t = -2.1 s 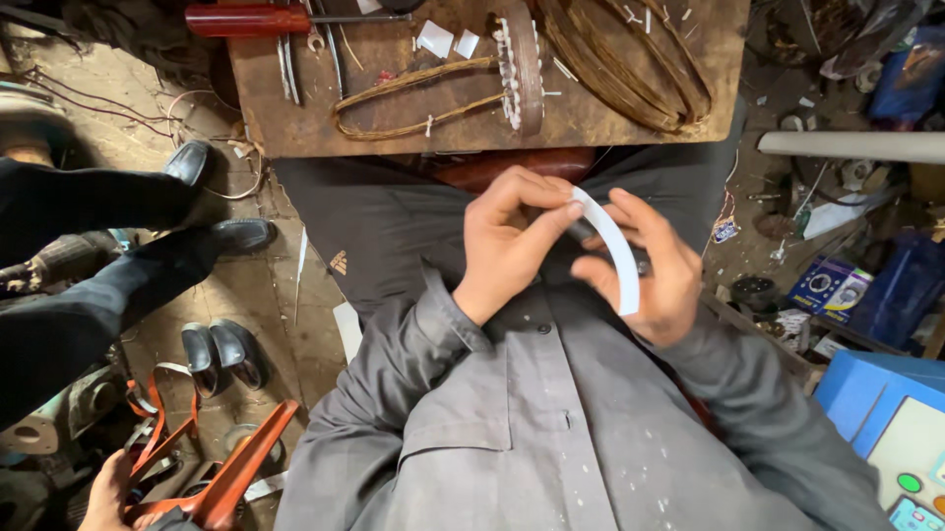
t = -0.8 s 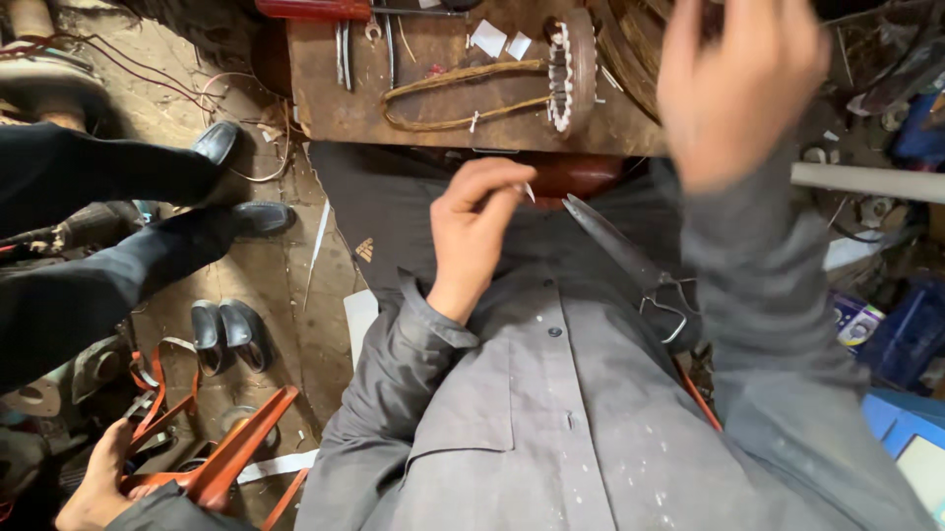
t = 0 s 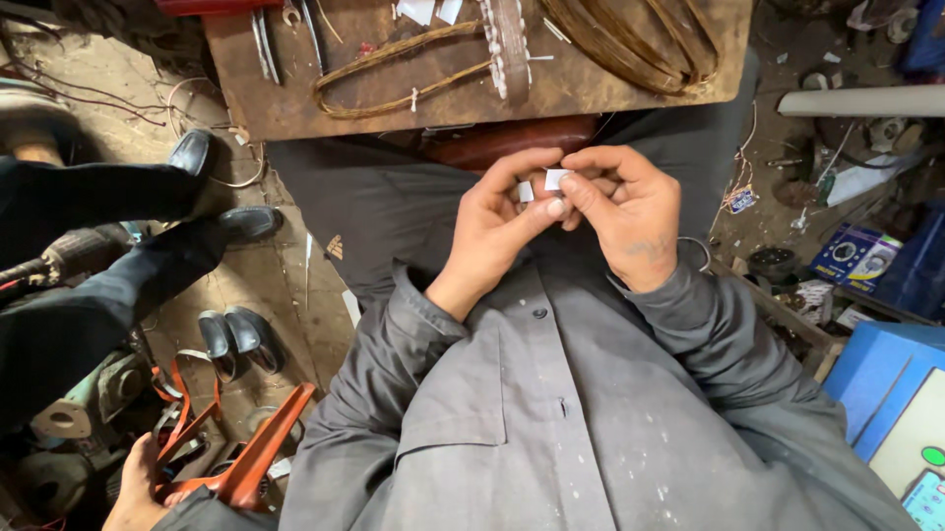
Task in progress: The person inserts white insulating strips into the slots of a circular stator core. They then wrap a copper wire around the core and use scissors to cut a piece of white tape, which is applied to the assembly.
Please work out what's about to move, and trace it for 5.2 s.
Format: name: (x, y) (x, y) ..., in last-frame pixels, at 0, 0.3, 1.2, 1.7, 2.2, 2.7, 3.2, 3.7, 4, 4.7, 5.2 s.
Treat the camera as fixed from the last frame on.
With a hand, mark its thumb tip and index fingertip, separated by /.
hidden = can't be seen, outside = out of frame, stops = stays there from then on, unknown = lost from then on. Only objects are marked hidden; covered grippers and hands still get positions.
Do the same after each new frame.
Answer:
small white insulation piece: (557, 178) (558, 190) (521, 13) hidden hidden hidden hidden hidden hidden hidden hidden
small white insulation piece: (526, 192) hidden hidden hidden hidden hidden (517, 202) (547, 199) (547, 200) (566, 69) (534, 58)
circular stator core: (508, 44) (508, 44) (512, 23) (520, 13) (515, 31) (527, 40) stops
left hand: (552, 207)/(551, 160) (547, 202)/(547, 177) (463, 36)/(467, 11) (467, 44)/(462, 25) (473, 37)/(470, 19) (465, 24)/outside (504, 198)/(526, 159) (546, 211)/(540, 184) (545, 208)/(536, 182) (511, 143)/(459, 85) (531, 115)/(495, 63)
right hand: (569, 181)/(569, 162) (567, 198)/(566, 172) (536, 19)/(538, 1) (527, 33)/(530, 10) (523, 28)/(523, 13) (544, 17)/outside (519, 219)/(518, 190) (562, 207)/(559, 199) (558, 211)/(564, 182) (575, 77)/(578, 62) (548, 57)/(549, 41)

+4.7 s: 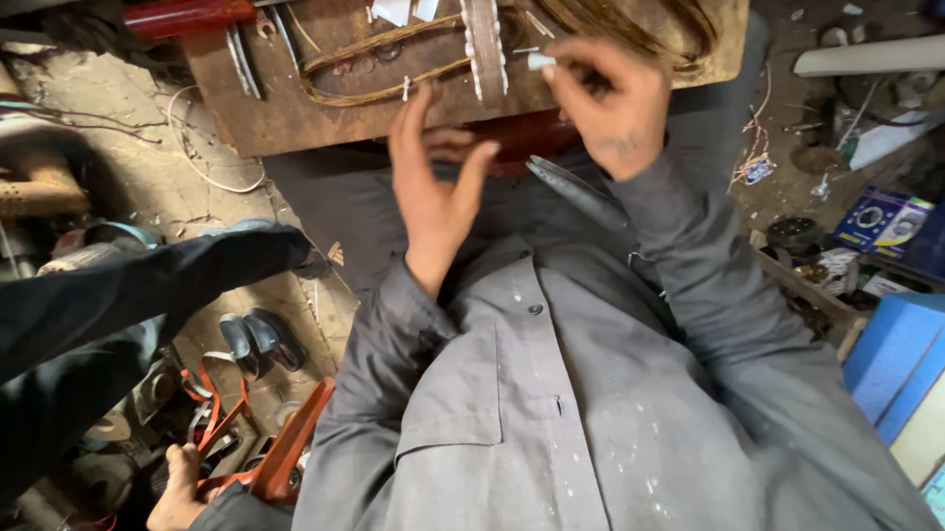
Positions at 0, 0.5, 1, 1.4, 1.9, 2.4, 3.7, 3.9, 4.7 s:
small white insulation piece: (540, 60) (507, 51) hidden hidden hidden hidden hidden hidden hidden
circular stator core: (484, 46) (489, 48) (486, 48) (486, 48) (487, 49) (486, 51) (483, 27) (491, 27) (494, 10)
copper wire coil: (391, 62) (391, 62) (391, 62) (391, 62) (368, 51) (339, 63) (447, 29) (458, 49) (471, 2)
left hand: (490, 142)/(429, 88) (510, 111)/(466, 60) (509, 112)/(469, 62) (510, 117)/(469, 69) (499, 120)/(466, 68) (428, 92)/(437, 48) (459, 14)/outside (450, 39)/(456, 16) (463, 11)/outside
right hand: (551, 69)/(553, 52) (522, 48)/(521, 31) (515, 57)/(511, 38) (536, 36)/(544, 17) (512, 34)/(515, 20) (507, 79)/(463, 34) (488, 34)/(483, 27) (517, 2)/outside outside

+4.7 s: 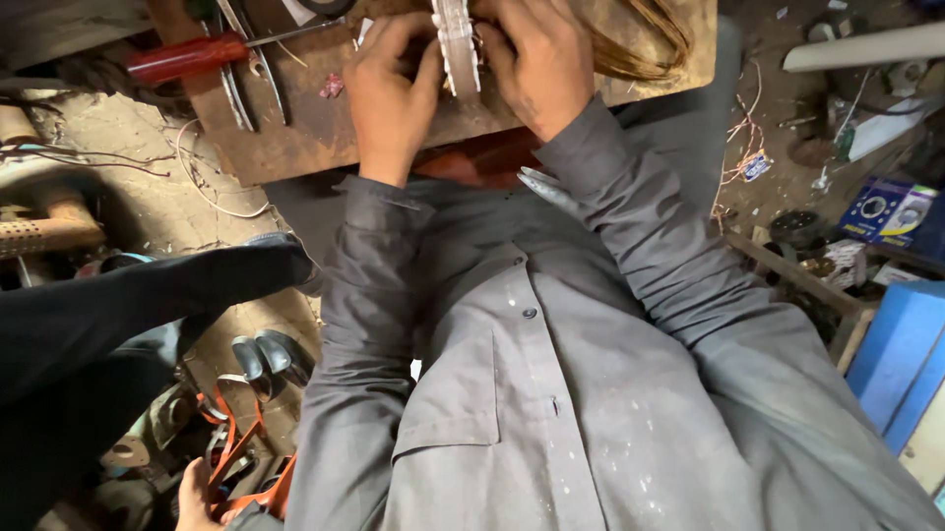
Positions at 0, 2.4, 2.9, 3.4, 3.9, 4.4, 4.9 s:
circular stator core: (458, 43) (448, 72) (459, 80) (457, 82) (465, 85) (450, 100) (463, 89)
copper wire coil: (428, 41) (423, 54) (402, 49) (399, 48) (405, 48) (397, 57) (402, 49)
left hand: (438, 41)/(431, 21) (424, 51)/(409, 4) (426, 123)/(439, 72) (425, 123)/(442, 91) (436, 109)/(441, 79) (418, 123)/(423, 104) (433, 126)/(438, 97)
right hand: (487, 26)/(486, 11) (499, 51)/(500, 31) (489, 101)/(501, 81) (489, 100)/(495, 83) (493, 108)/(507, 91) (493, 108)/(495, 93) (498, 112)/(505, 93)

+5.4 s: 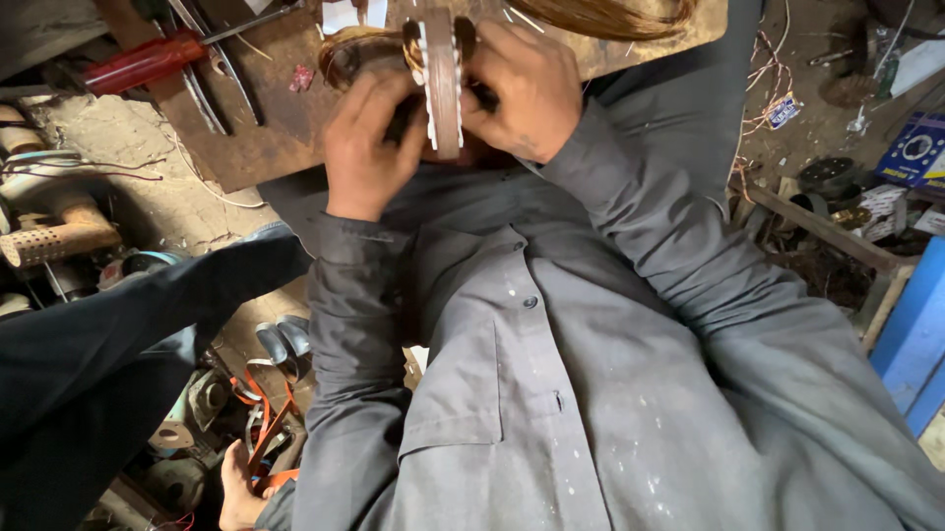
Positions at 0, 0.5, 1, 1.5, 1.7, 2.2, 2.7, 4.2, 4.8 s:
circular stator core: (440, 84) (434, 78) (436, 84) (437, 72) (438, 75) (425, 84) (429, 77) (436, 68) (447, 51)
copper wire coil: (363, 47) (364, 44) (367, 46) (368, 44) (369, 44) (357, 56) (350, 57) (389, 46) (397, 43)
left hand: (421, 110)/(411, 81) (418, 123)/(415, 83) (416, 106)/(409, 83) (416, 98)/(415, 76) (415, 98)/(418, 71) (409, 111)/(400, 95) (390, 115)/(414, 80) (426, 77)/(299, 32) (422, 58)/(370, 10)
right hand: (465, 98)/(476, 73) (472, 93)/(483, 76) (470, 99)/(491, 75) (463, 97)/(480, 76) (467, 98)/(475, 76) (471, 94)/(471, 78) (473, 88)/(466, 70) (479, 104)/(455, 75) (447, 45)/(431, 44)

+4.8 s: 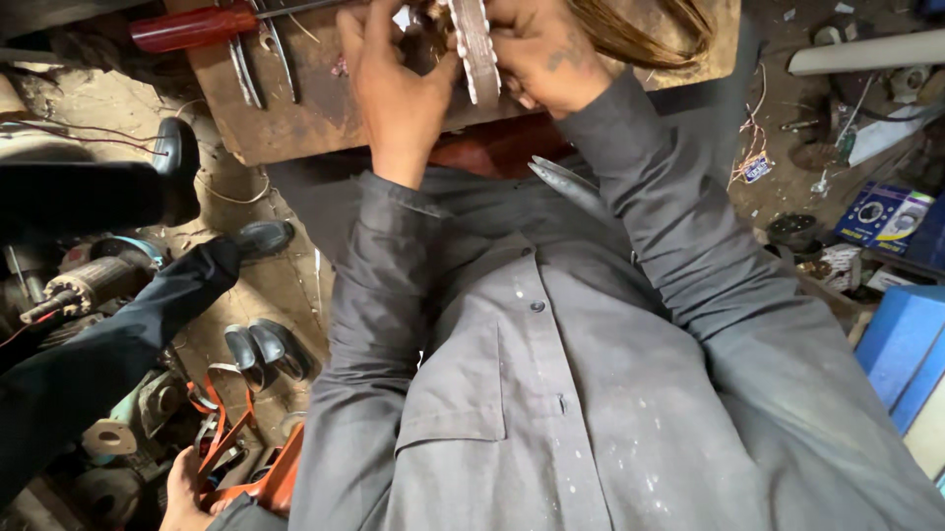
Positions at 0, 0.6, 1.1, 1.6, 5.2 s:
circular stator core: (474, 46) (459, 48) (465, 58) (455, 57) (456, 54)
left hand: (448, 52)/outside (433, 37)/(426, 18) (443, 57)/(432, 39) (442, 44)/(420, 37) (435, 42)/(422, 21)
right hand: (476, 39)/(460, 38) (481, 30)/outside (496, 49)/(490, 9) unknown

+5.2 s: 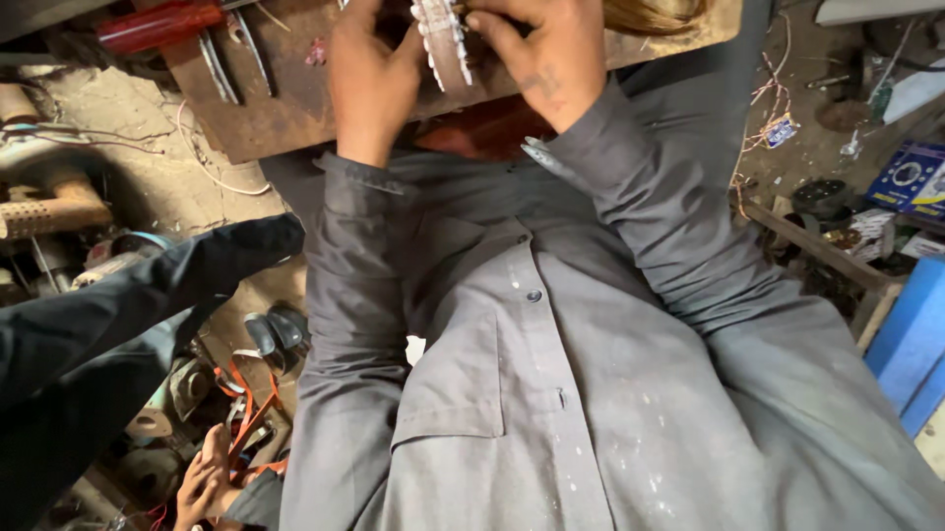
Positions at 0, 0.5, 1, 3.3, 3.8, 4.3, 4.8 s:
circular stator core: (442, 37) (443, 47) (441, 53) (479, 47) (463, 45) (455, 50) (446, 56)
copper wire coil: (399, 21) (398, 27) (396, 28) (453, 36) (440, 39) (426, 43) (411, 47)
large metal scissors: (542, 156) (542, 156) (542, 156) (542, 156) (542, 156) (542, 156) (587, 195)
left hand: (420, 24)/(405, 1) (430, 31)/outside (427, 23)/outside (426, 15)/(414, 33) (429, 8)/(413, 25) unknown

